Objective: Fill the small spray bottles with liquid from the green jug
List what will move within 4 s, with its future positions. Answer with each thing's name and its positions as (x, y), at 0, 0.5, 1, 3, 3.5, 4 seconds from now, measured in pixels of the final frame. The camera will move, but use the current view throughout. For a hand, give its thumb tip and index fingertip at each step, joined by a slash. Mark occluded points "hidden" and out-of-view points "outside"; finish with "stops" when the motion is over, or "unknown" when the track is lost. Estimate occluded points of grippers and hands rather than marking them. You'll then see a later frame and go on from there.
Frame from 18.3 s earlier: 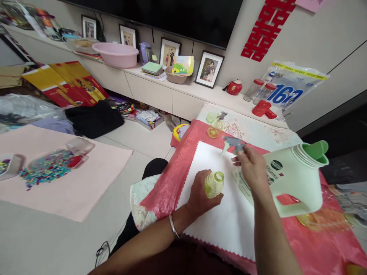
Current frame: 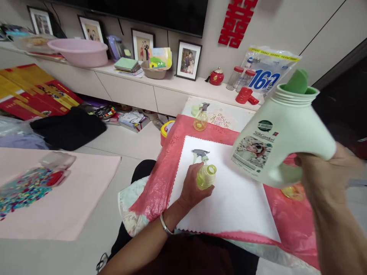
grey trigger spray head: (200, 154) (200, 154) (200, 154) (215, 166) (215, 162) (218, 163)
pale green detergent jug: (279, 139) (251, 149) (256, 147) stops
left hand: (211, 186)/(204, 164) (215, 189)/(203, 164) (215, 195)/(203, 166) unknown
right hand: (295, 149)/(299, 144) (265, 155)/(270, 151) (221, 161)/(219, 159) (210, 174)/(211, 164) (209, 176)/(212, 163) (211, 178)/(210, 162)

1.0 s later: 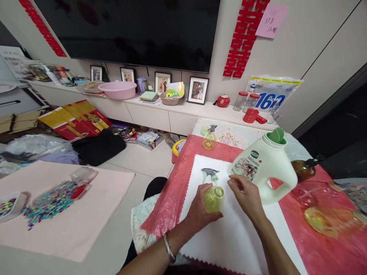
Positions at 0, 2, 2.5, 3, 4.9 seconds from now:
yellow translucent bottle: (214, 199) hidden (214, 199) hidden (284, 228)
grey trigger spray head: (209, 173) (223, 185) (224, 182) (226, 182) (344, 225)
right hand: (230, 181)/(229, 179) (219, 193)/(220, 183) (217, 196)/(221, 183) (220, 197)/(218, 181) (308, 224)/(305, 216)

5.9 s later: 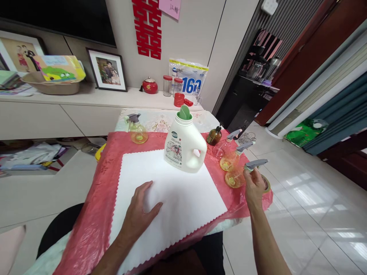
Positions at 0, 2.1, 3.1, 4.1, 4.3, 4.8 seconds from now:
yellow translucent bottle: (138, 134) (140, 167) (149, 197) (156, 192) stops
grey trigger spray head: (134, 118) (125, 148) (145, 189) (155, 166) (166, 140) (140, 171)
left hand: (159, 200)/(152, 183) (147, 174)/(137, 163) (160, 201)/(147, 181) (163, 203)/(148, 181) stops
right hand: (246, 171)/(246, 164) (200, 187)/(205, 181) (149, 189)/(145, 185) (158, 174)/(158, 161) (163, 152)/(164, 140) (150, 172)/(155, 172)

